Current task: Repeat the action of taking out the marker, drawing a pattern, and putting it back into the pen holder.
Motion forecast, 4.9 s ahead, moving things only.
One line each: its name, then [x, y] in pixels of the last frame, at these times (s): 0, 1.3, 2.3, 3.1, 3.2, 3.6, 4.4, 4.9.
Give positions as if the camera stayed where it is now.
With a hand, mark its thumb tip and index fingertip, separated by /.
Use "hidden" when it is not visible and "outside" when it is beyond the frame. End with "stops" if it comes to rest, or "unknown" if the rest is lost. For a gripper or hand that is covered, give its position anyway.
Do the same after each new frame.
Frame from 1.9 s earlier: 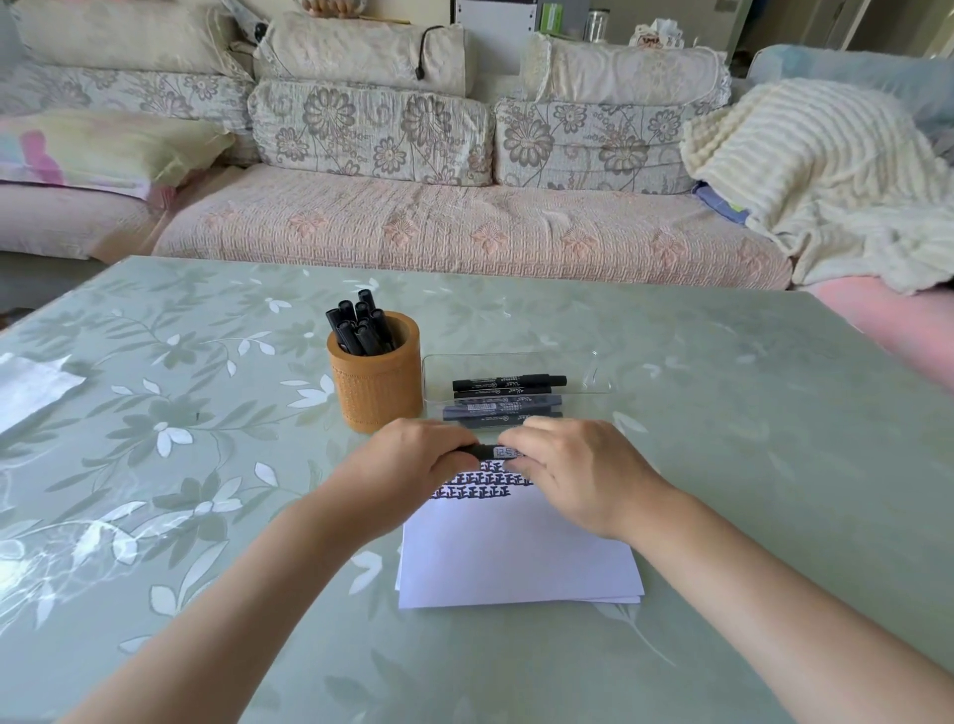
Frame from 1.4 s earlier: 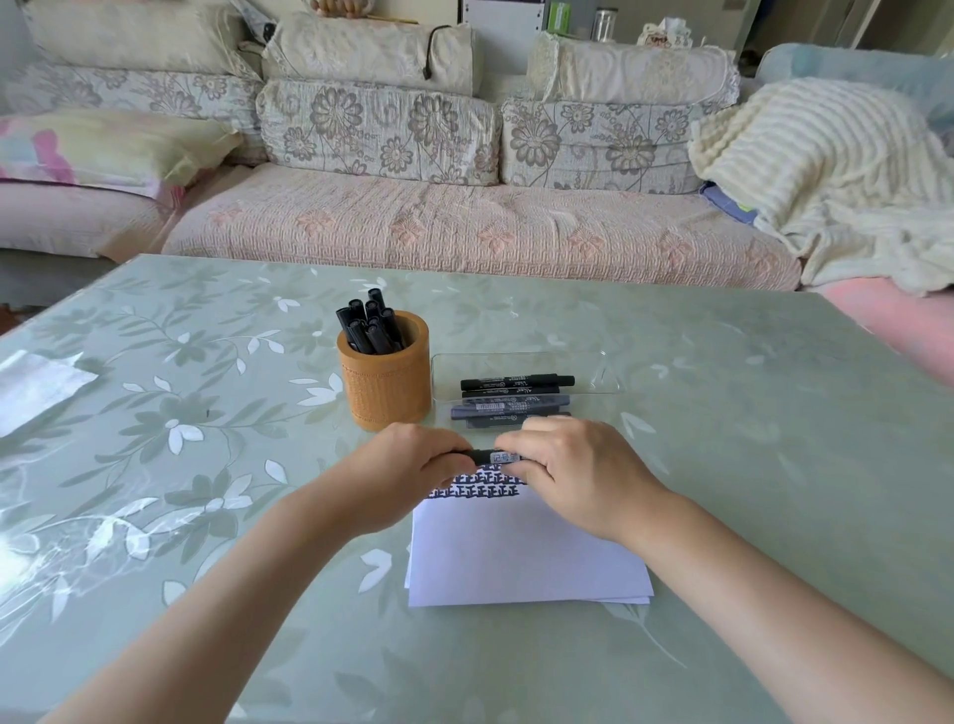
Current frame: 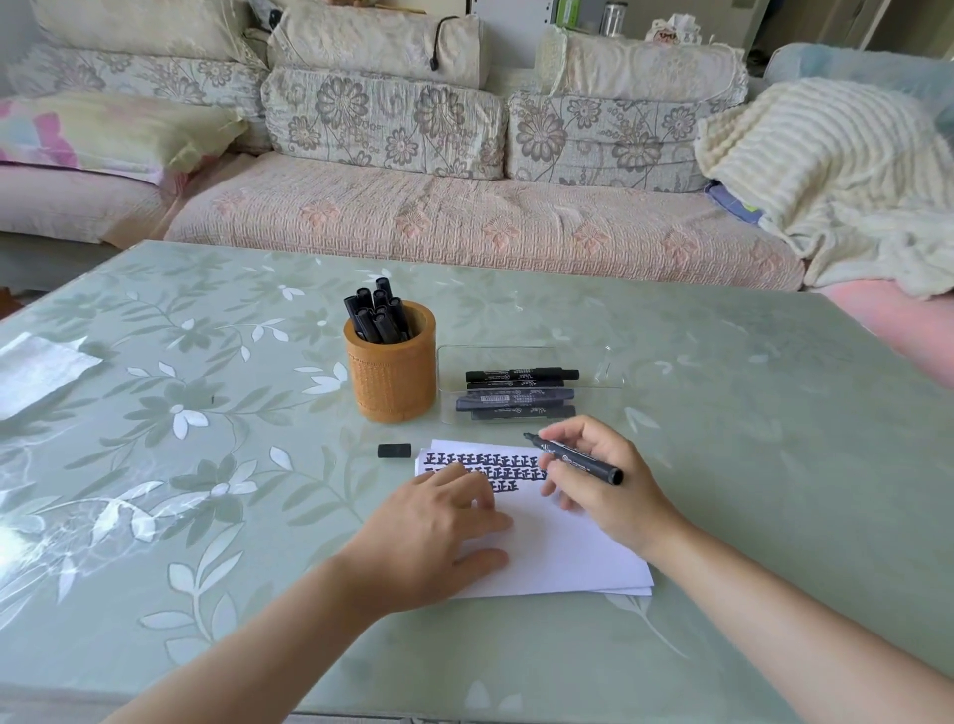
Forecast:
black marker: [575, 457] [565, 478] [591, 458] [515, 430] [502, 435] [500, 435] [487, 463] [494, 428]
black marker cap: [394, 449] [394, 449] [394, 449] [398, 439] [409, 435] [425, 432] [449, 461] [464, 421]
left hand: [508, 550]/[510, 529] [497, 540]/[498, 515] [496, 535]/[499, 513] [398, 441]/[401, 435] [407, 438]/[412, 428] [429, 439]/[431, 430] [442, 455]/[443, 461] [445, 440]/[445, 424]
right hand: [547, 461]/[544, 443] [528, 478]/[553, 482] [539, 454]/[559, 460] [521, 442]/[515, 431] [510, 445]/[499, 424] [507, 436]/[490, 423] [475, 468]/[477, 464] [499, 430]/[478, 421]

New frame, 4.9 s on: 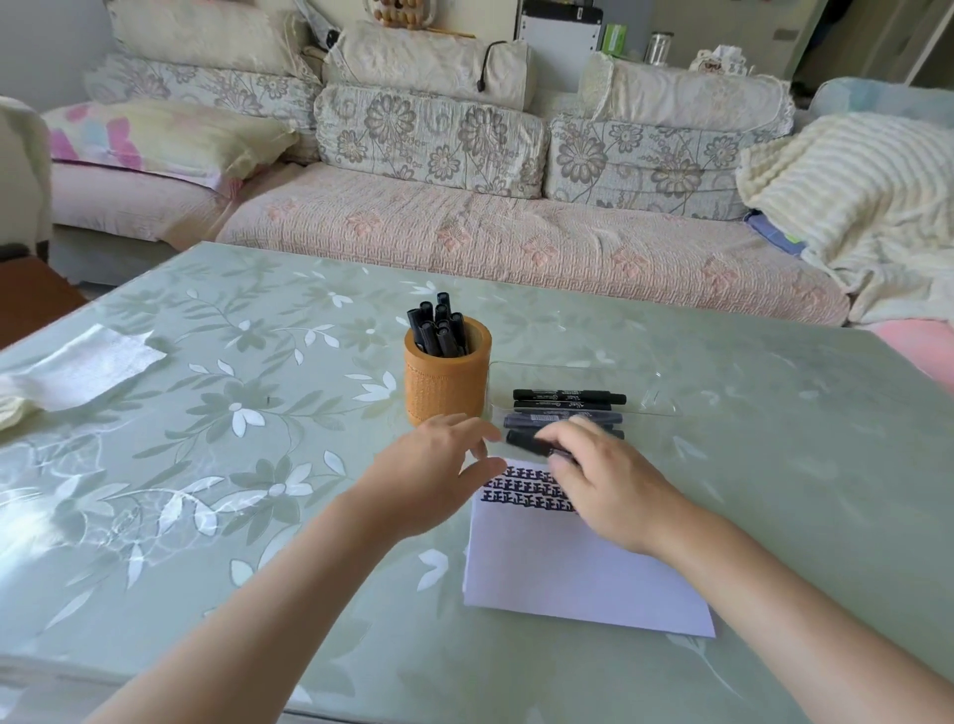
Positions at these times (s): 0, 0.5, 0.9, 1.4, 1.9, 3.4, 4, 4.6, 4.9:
black marker: [549, 448] [490, 280] [470, 327] [466, 317] stops
black marker cap: [520, 439] [505, 237] [471, 317] [466, 307] stops
black marker: [569, 396] [569, 396] [569, 396] [572, 397] [577, 389] [565, 459] [589, 458] [603, 451] [616, 491]
black marker cap: hidden hidden hidden hidden [618, 396] [561, 458] [448, 449] stops
left hand: [504, 457]/[501, 441] [505, 519]/[491, 442] [504, 519]/[487, 437] [505, 519]/[490, 438] [509, 459]/[503, 401] [563, 460]/[548, 462] [457, 452]/[460, 436] [543, 517]/[545, 506] [562, 578]/[562, 553]
right hand: [556, 451]/[533, 440] [484, 275]/[488, 272] [461, 346]/[464, 345] [583, 406]/[573, 389] [595, 396]/[576, 381] [589, 470]/[577, 454] [618, 457]/[585, 438] [651, 468]/[592, 434] [599, 491]/[599, 482]

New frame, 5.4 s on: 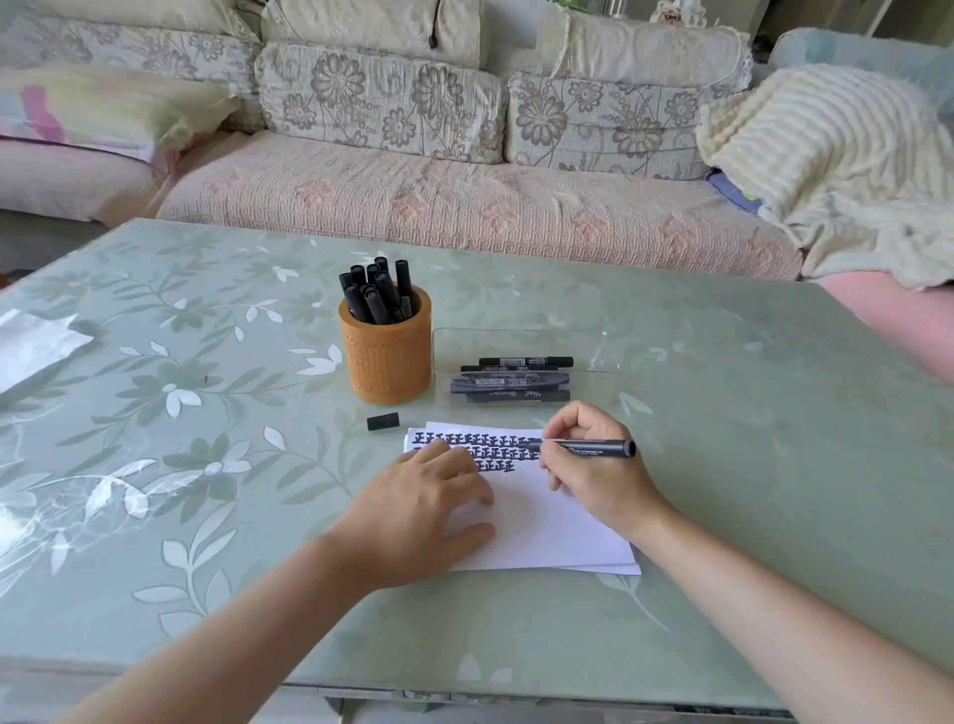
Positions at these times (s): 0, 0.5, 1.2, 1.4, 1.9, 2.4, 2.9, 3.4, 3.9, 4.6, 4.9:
black marker: [584, 446] [580, 457] [574, 464] [575, 463] [576, 464] [587, 434] [542, 427] [512, 410] [505, 426] [493, 449] [486, 449]
black marker cap: [383, 421] [383, 421] [383, 421] [383, 421] [383, 421] [383, 421] [383, 420] [414, 409] [436, 422] [456, 446] [446, 446]
left hand: [494, 522]/[490, 501] [494, 525]/[495, 491] [494, 524]/[495, 491] [494, 525]/[495, 492] [495, 526]/[496, 492] [494, 512]/[498, 479] [381, 419]/[379, 400] [412, 414]/[422, 405] [435, 427]/[445, 424] [446, 443]/[448, 448] [455, 445]/[462, 439]
right hand: [543, 448]/[550, 447] [535, 455]/[559, 461] [534, 463]/[560, 469] [536, 462]/[561, 467] [530, 464]/[556, 470] [545, 433]/[550, 428] [549, 412]/[511, 416] [512, 414]/[502, 399] [503, 425]/[491, 417] [477, 450]/[476, 446] [483, 443]/[476, 440]

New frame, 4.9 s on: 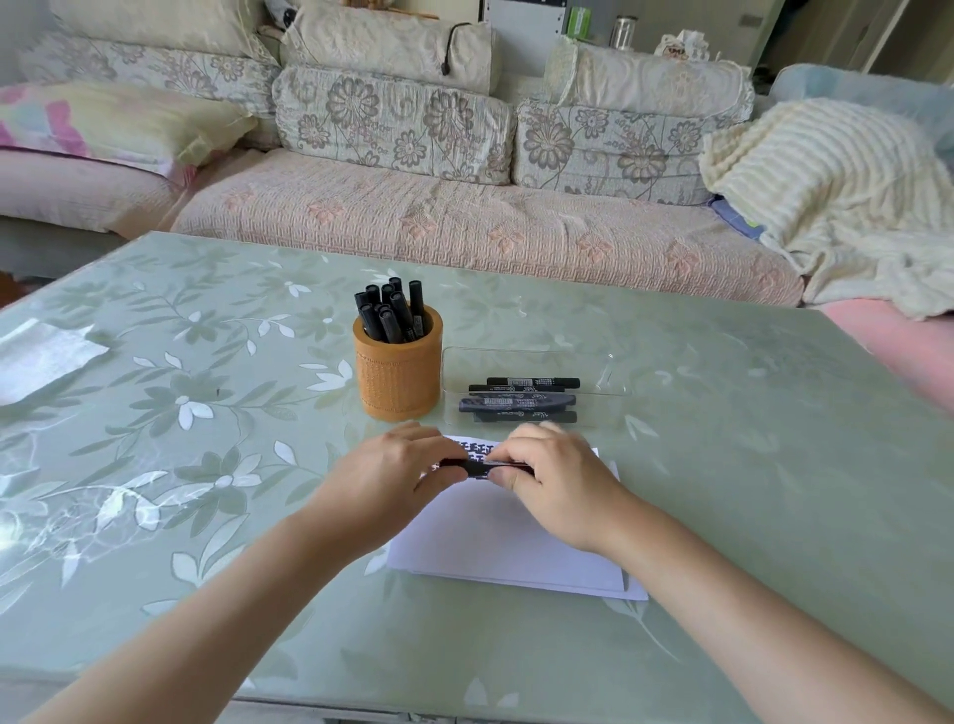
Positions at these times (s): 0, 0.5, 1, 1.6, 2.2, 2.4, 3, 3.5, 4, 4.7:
black marker: [495, 469] [517, 353] [421, 299] [421, 323] [421, 323] [421, 323] [421, 323] hidden hidden hidden
black marker cap: [456, 466] [501, 308] [416, 276] [419, 317] [419, 317] [419, 317] [419, 317] hidden hidden hidden
black marker: hidden hidden hidden hidden hidden hidden [493, 400] [507, 341] [537, 410] [548, 442]
black marker cap: hidden hidden hidden hidden hidden hidden hidden [542, 337] [497, 404] [519, 438]
left hand: [466, 465]/[472, 458] [429, 501]/[416, 440] [432, 485]/[413, 432] [443, 493]/[428, 428] [440, 494]/[425, 428] [446, 493]/[426, 429] [443, 445]/[438, 399] [471, 429]/[471, 372] [492, 420]/[495, 390] [529, 444]/[529, 429]
right hand: [492, 464]/[485, 460] [512, 349]/[501, 340] [413, 304]/[412, 299] [445, 314]/[427, 311] [461, 402]/[456, 396] [456, 406]/[464, 397] [456, 408]/[455, 398] [532, 347]/[535, 337] [588, 418]/[549, 406] [554, 442]/[554, 447]

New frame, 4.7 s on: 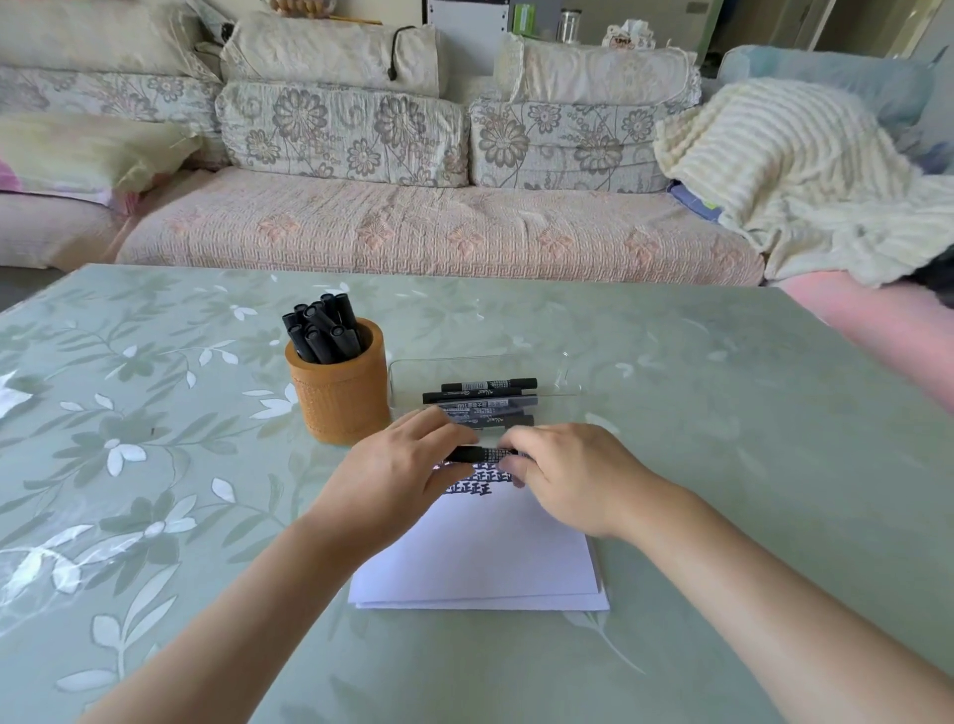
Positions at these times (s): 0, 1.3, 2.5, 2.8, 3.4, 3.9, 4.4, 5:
black marker: [495, 454] [482, 436] [535, 465] [546, 472] [550, 478] [544, 483] stops
black marker cap: [461, 454] [375, 456] [336, 468] stops
left hand: [472, 459]/[475, 441] [373, 451]/[374, 473] [440, 543]/[440, 528] [458, 549]/[466, 528] [465, 558]/[467, 522] stops
right hand: [501, 453]/[504, 457] [490, 444]/[483, 430] [517, 471]/[507, 451] [506, 473]/[512, 474] [505, 482]/[527, 486] [506, 488]/[529, 489] stops

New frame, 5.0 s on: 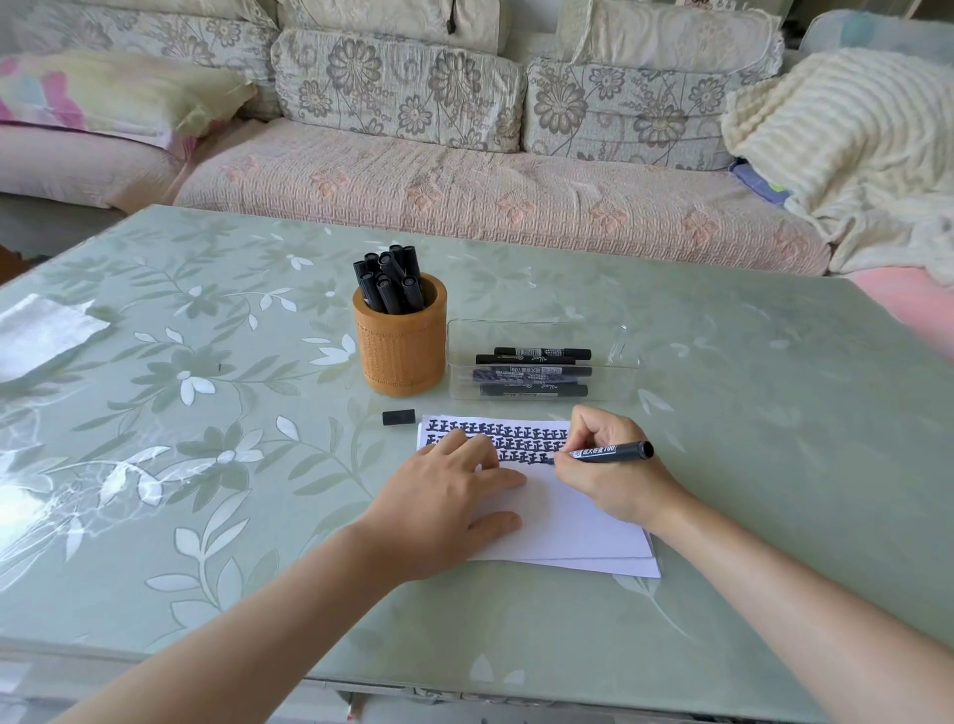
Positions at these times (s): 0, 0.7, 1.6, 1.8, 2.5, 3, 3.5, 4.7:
black marker: [602, 454] [562, 422] [513, 403] [513, 410] [500, 419] [503, 324] [419, 260] [422, 287]
black marker cap: [398, 417] [402, 416] [435, 394] [445, 404] [468, 414] [480, 287] [424, 226] [423, 278]
black marker: [543, 354] [543, 354] [543, 354] [543, 354] [543, 354] [543, 354] [543, 354] [509, 365]
left hand: [519, 515]/[523, 480] [405, 416]/[416, 393] [433, 406]/[443, 389] [443, 409]/[455, 397] [465, 409]/[470, 413] [391, 282]/[369, 232] [426, 302]/[378, 232] [430, 370]/[434, 363]
right hand: [561, 458]/[583, 458] [561, 425]/[513, 390] [520, 412]/[507, 393] [516, 417]/[502, 402] [494, 416]/[486, 402] [501, 315]/[487, 309] [421, 256]/[420, 251] [489, 343]/[480, 337]

